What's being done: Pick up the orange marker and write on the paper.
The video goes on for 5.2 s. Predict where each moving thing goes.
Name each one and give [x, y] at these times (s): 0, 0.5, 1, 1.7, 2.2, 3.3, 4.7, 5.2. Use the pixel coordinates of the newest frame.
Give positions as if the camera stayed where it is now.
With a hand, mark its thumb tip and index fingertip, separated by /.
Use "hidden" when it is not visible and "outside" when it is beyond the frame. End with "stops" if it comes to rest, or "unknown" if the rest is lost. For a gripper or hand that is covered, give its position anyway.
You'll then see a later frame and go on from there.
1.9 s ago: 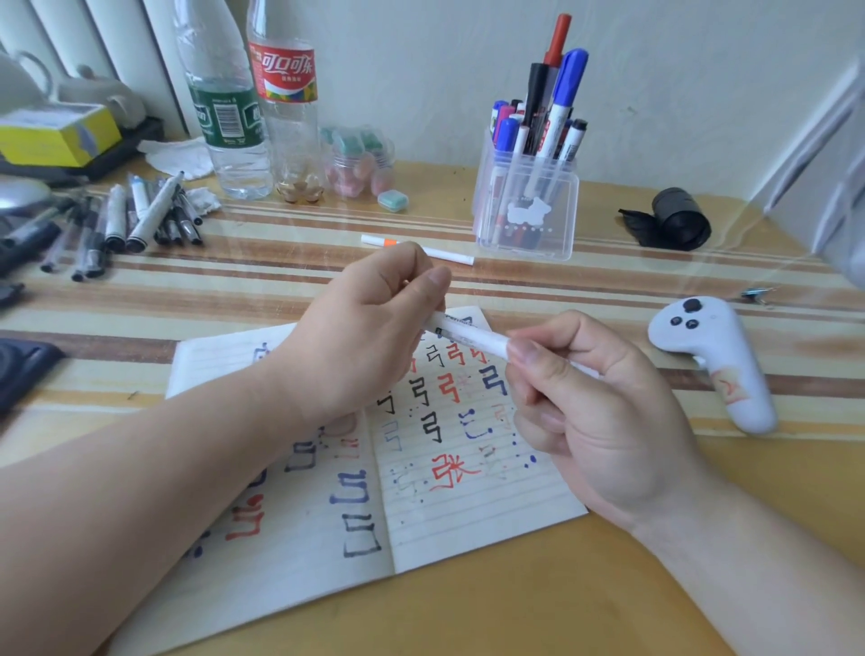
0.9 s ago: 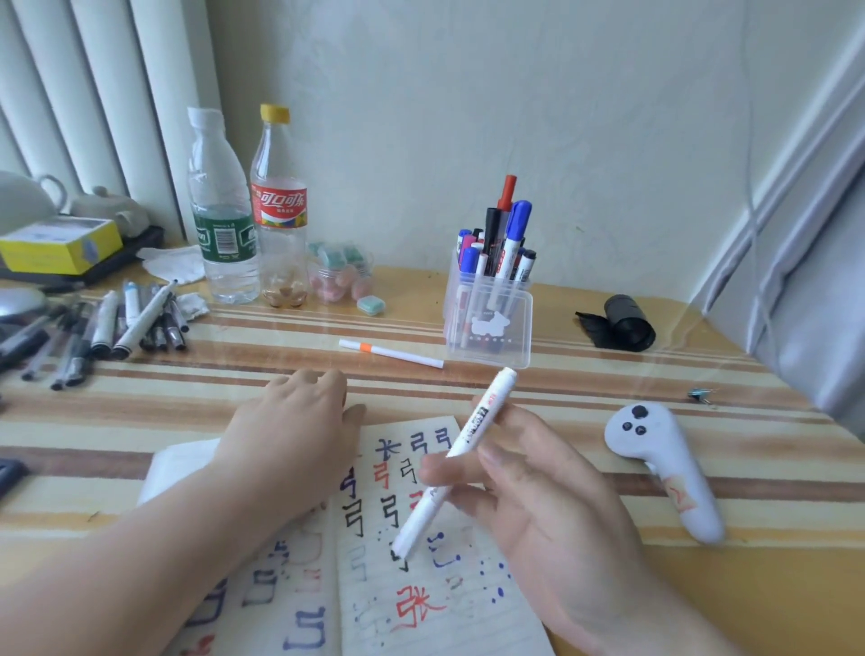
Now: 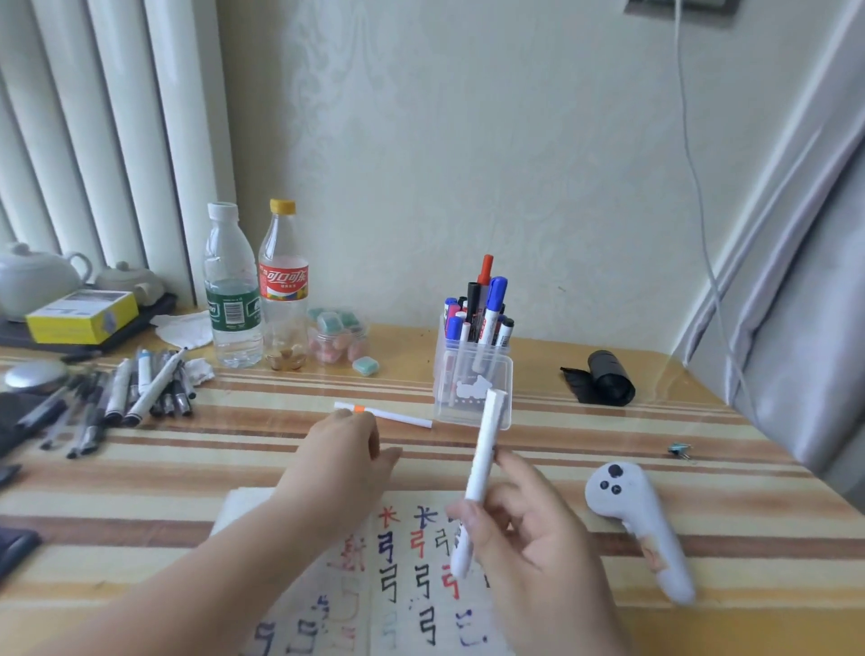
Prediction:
white marker: [478, 480] [459, 459] [550, 193] [510, 243] [507, 249] [530, 261] [572, 257] [564, 352]
clear plastic box of markers: [473, 383] [473, 383] [473, 383] [473, 383] [473, 383] [473, 383] [509, 379] [510, 530]
open lined notebook: [370, 595] [376, 597] [383, 577] [408, 585] stops
left hand: [399, 435]/[376, 450] [423, 508]/[406, 510] [452, 527]/[427, 523] [486, 576]/[459, 545] [484, 577]/[470, 508] [483, 543]/[469, 431] [541, 361]/[496, 271] [531, 510]/[499, 342]
right hand: [458, 506]/[467, 445] [456, 516]/[439, 459] [537, 185]/[542, 211] [508, 242]/[509, 190] [508, 245]/[503, 209] [519, 255]/[546, 217] [564, 235]/[564, 253] [558, 316]/[565, 336]

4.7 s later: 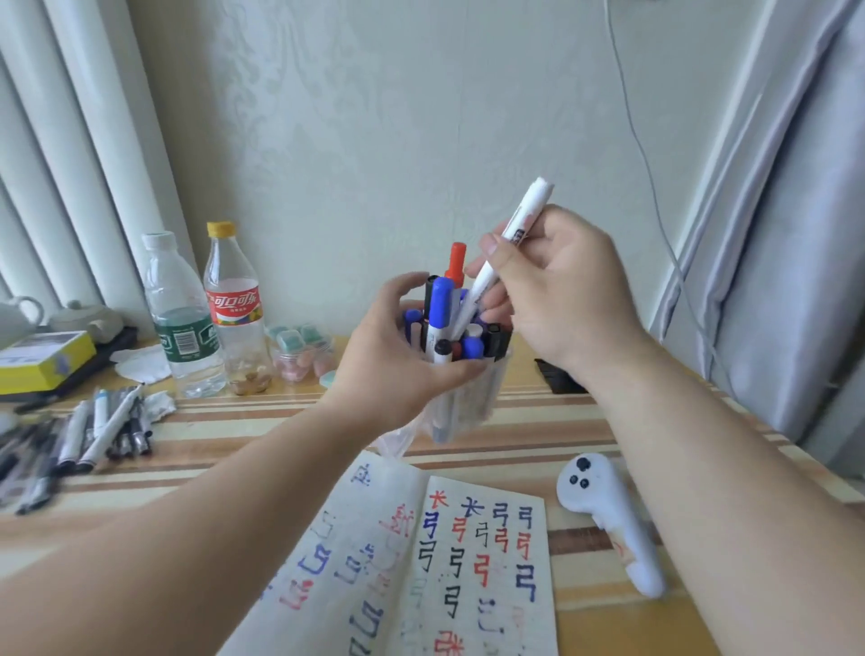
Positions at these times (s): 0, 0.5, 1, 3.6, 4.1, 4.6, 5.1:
white marker: [500, 257] [485, 361] [479, 349] hidden hidden [437, 423] [425, 441]
clear plastic box of markers: [459, 385] [451, 552] [436, 556] [462, 561] stops
white marker with black end: [442, 368] [442, 368] [442, 368] [414, 473] [420, 465] [420, 472] [444, 467]
left hand: [485, 365]/[433, 276] [472, 527]/[430, 354] [399, 373]/[414, 419] [411, 450]/[398, 434] [413, 411]/[400, 428] [406, 412]/[406, 443] [420, 429]/[429, 408]
right hand: [489, 235]/[492, 253] [475, 325]/[484, 345] [453, 328]/[466, 355] unknown

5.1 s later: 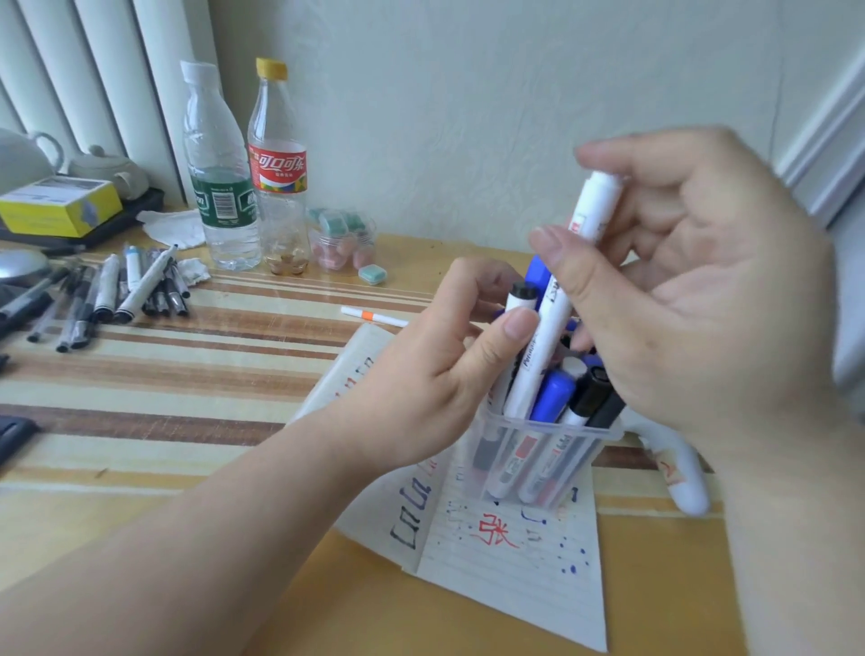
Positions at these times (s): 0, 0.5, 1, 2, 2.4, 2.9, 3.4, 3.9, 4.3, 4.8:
white marker: [556, 306] [551, 310] [558, 332] [645, 268] [824, 215] [598, 330] [559, 312] [562, 326] [546, 348] [513, 228]
white marker with black end: [506, 365] [504, 369] [505, 363] [503, 358] [505, 356] [507, 354] [510, 353] [510, 354] [509, 355] [493, 242]
left hand: [518, 308]/[516, 294] [524, 306]/[544, 281] [523, 306]/[542, 295] [529, 341]/[541, 308] [541, 333]/[538, 312] [542, 334]/[536, 309] [553, 341]/[542, 310] [545, 335]/[539, 309] [566, 340]/[555, 305] [532, 423]/[502, 282]
right hand: [537, 234]/[587, 162] [554, 273]/[586, 177] [572, 280]/[605, 216] [639, 277]/[675, 237] [789, 207]/[769, 176] [569, 351]/[593, 308] [581, 279]/[708, 130] [592, 271]/[613, 209] [574, 291]/[584, 237] [588, 447]/[573, 283]

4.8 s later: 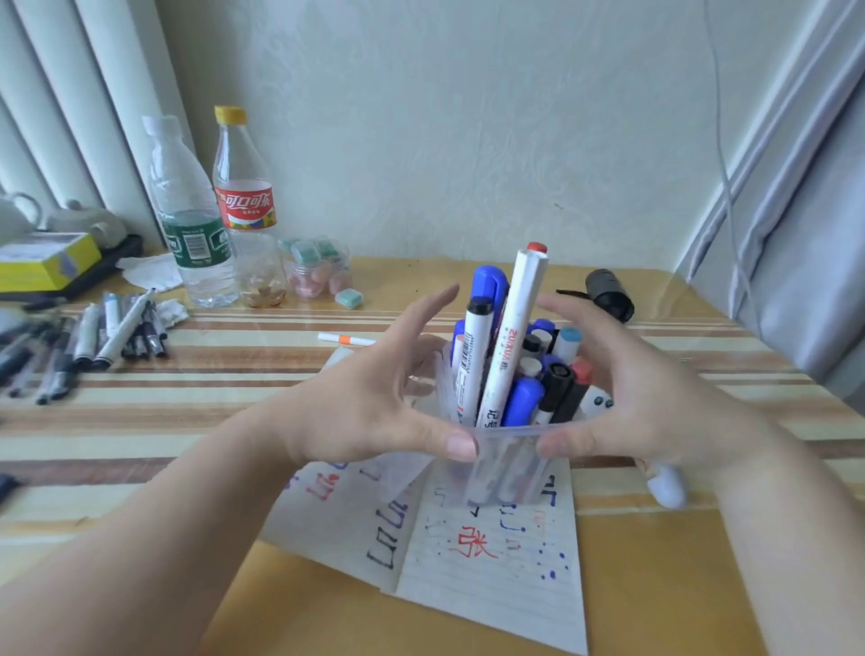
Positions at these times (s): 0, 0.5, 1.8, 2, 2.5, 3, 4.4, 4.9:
slim white marker with orange band: [362, 342] [362, 342] [356, 343] [353, 348] [415, 401] [458, 411] [478, 469] [447, 484]
clear plastic box of markers: [504, 446] [532, 420] [484, 315] stops
left hand: [487, 432]/[460, 296] [420, 388]/[444, 382] [405, 420]/[350, 395] [394, 419]/[338, 411] [365, 400]/[351, 350] [427, 436]/[374, 482] [403, 440]/[356, 471] [416, 461]/[368, 483]
right hand: [541, 451]/[524, 292] [550, 413]/[547, 297] [395, 360]/[384, 358] [391, 351]/[375, 350] [435, 392]/[400, 397] [426, 407]/[413, 430] [443, 504]/[431, 505] [411, 528]/[419, 533]

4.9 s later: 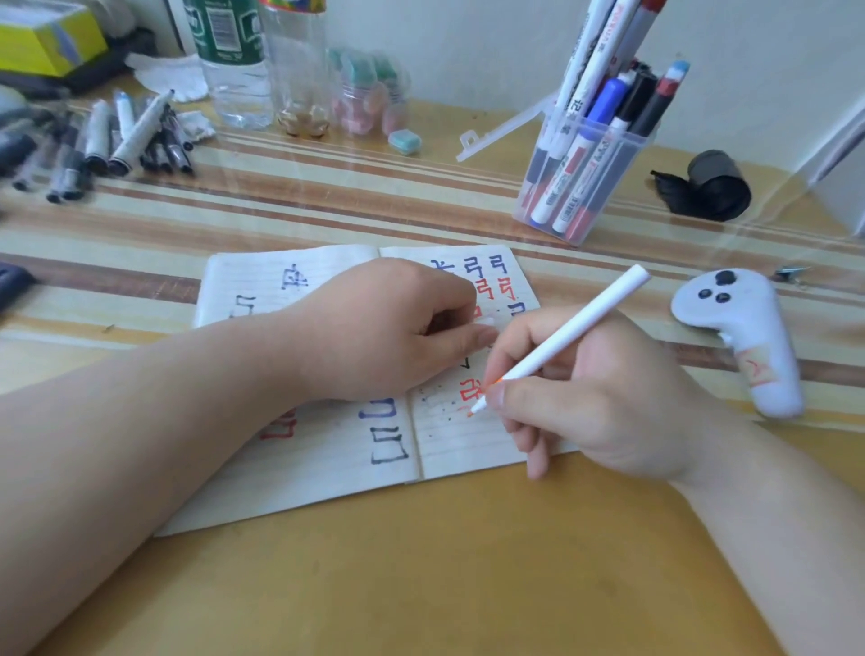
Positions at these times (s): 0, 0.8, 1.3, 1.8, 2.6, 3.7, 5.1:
slim white marker with orange band: [560, 339] [561, 347] [565, 350] [559, 357] [563, 362] [568, 346] [623, 311]
left hand: [493, 322]/[434, 337] [491, 329]/[437, 338] [494, 329]/[437, 338] [492, 334]/[437, 337] [491, 337]/[440, 339] [491, 338]/[442, 340] [506, 325]/[494, 322]
right hand: [488, 390]/[499, 396] [499, 389]/[506, 394] [502, 402]/[508, 402] [486, 412]/[498, 408] [487, 421]/[504, 419] [494, 394]/[500, 404] [536, 316]/[542, 324]

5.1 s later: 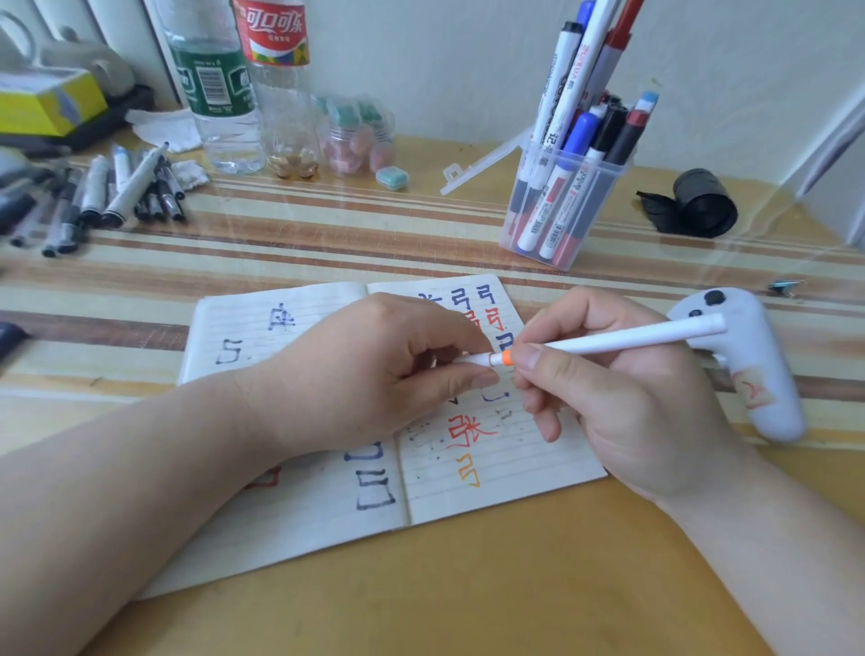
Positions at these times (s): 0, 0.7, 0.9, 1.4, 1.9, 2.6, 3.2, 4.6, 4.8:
slim white marker with orange band: [604, 342] [557, 397] [554, 393] [557, 392] [556, 398] [566, 384] [562, 398] [590, 345] [578, 341]
left hand: [489, 361]/[480, 356] [482, 366]/[453, 384] [479, 358]/[451, 381] [480, 352]/[463, 375] [481, 356]/[458, 381] [483, 359]/[456, 382] [480, 362]/[457, 384] [500, 367]/[485, 379] [496, 364]/[475, 376]
right hand: [517, 351]/[524, 359] [500, 452]/[504, 445] [495, 444]/[502, 448] [494, 440]/[509, 439] [489, 442]/[498, 442] [506, 435]/[509, 439] [507, 451]/[510, 450] [503, 359]/[509, 375] [490, 350]/[501, 368]

